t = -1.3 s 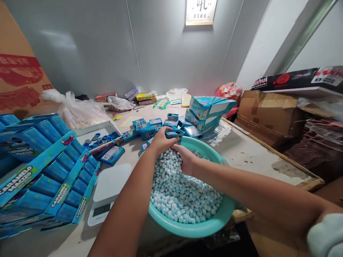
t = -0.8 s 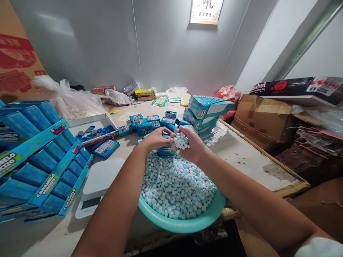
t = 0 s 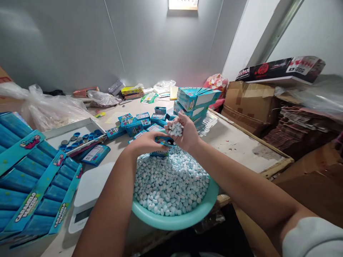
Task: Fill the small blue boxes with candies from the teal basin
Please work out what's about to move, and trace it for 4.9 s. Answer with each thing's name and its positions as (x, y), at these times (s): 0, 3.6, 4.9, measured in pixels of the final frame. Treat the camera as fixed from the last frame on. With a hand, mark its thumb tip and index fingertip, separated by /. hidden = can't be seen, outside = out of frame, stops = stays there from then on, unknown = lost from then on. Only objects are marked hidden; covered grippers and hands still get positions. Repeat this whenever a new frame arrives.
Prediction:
right hand: (177, 111)/(178, 122) (182, 109)/(179, 120) (180, 110)/(171, 120)

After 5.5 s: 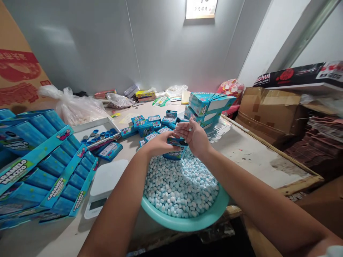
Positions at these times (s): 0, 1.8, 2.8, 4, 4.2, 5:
small blue candy box: (173, 150) (167, 135) (168, 140) (168, 140) (168, 143) (170, 144)
left hand: (182, 149)/(182, 138) (172, 131)/(165, 123) (174, 136)/(170, 129) (174, 138)/(172, 130) (174, 137)/(172, 130) (177, 140)/(174, 132)
right hand: (190, 114)/(180, 125) (171, 146)/(176, 147) (175, 164)/(173, 165) (176, 156)/(173, 157) (175, 147)/(173, 147) (178, 134)/(176, 134)

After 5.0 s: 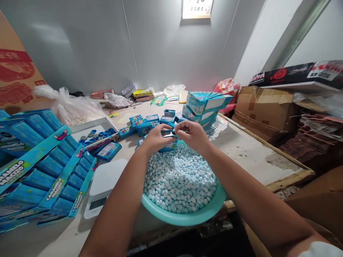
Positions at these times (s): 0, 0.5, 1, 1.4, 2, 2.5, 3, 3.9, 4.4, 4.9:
left hand: (175, 138)/(173, 130) (177, 141)/(175, 133) (176, 141)/(174, 133) (176, 140)/(174, 132) (175, 140)/(173, 132) (172, 138)/(170, 130) (173, 138)/(169, 130) (175, 139)/(172, 132) (180, 145)/(179, 136) (180, 144)/(178, 137)
right hand: (177, 132)/(174, 132) (178, 131)/(176, 131) (177, 131)/(176, 131) (177, 132)/(176, 130) (178, 130)/(177, 129) (163, 169)/(160, 163) (170, 184)/(161, 172) (178, 137)/(179, 136) (178, 135)/(178, 133) (178, 135)/(178, 130)

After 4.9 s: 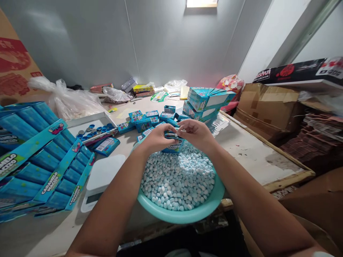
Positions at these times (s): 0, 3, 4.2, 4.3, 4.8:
small blue candy box: (171, 143) (167, 140) (171, 144) (170, 146) (157, 145)
right hand: (177, 132)/(177, 127) (173, 138)/(176, 135) (175, 150)/(173, 138) stops

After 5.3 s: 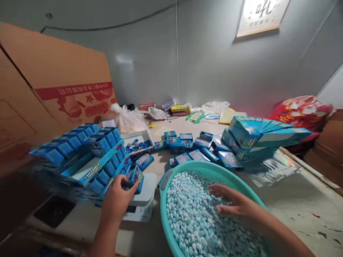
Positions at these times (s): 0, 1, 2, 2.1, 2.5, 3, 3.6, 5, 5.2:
left hand: (137, 182)/(126, 183) (113, 228)/(106, 226) (115, 231)/(108, 233) (115, 232)/(108, 235) (114, 234)/(107, 240) (114, 236)/(104, 254) (114, 236)/(105, 251) (108, 238)/outside (108, 237)/outside
right hand: (214, 208)/(207, 191) (210, 208)/(213, 211) (160, 169)/(164, 168) (145, 166)/(146, 164) (139, 171)/(135, 171) (137, 171)/(134, 173) (173, 196)/(169, 196) (139, 172)/(133, 173) (139, 171)/(135, 174)

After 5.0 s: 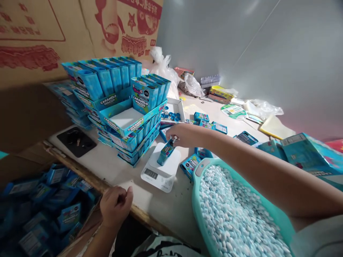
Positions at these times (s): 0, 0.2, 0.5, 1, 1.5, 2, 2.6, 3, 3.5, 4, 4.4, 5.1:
right hand: (175, 144)/(167, 142) (175, 143)/(171, 144) (176, 143)/(169, 144) (193, 145)/(182, 144) (222, 200)/(217, 200) (235, 198)/(233, 203) (175, 146)/(174, 144) (175, 142)/(173, 142) (169, 144)/(168, 141) (212, 195)/(212, 187) (219, 197)/(222, 202) (179, 139)/(180, 142)

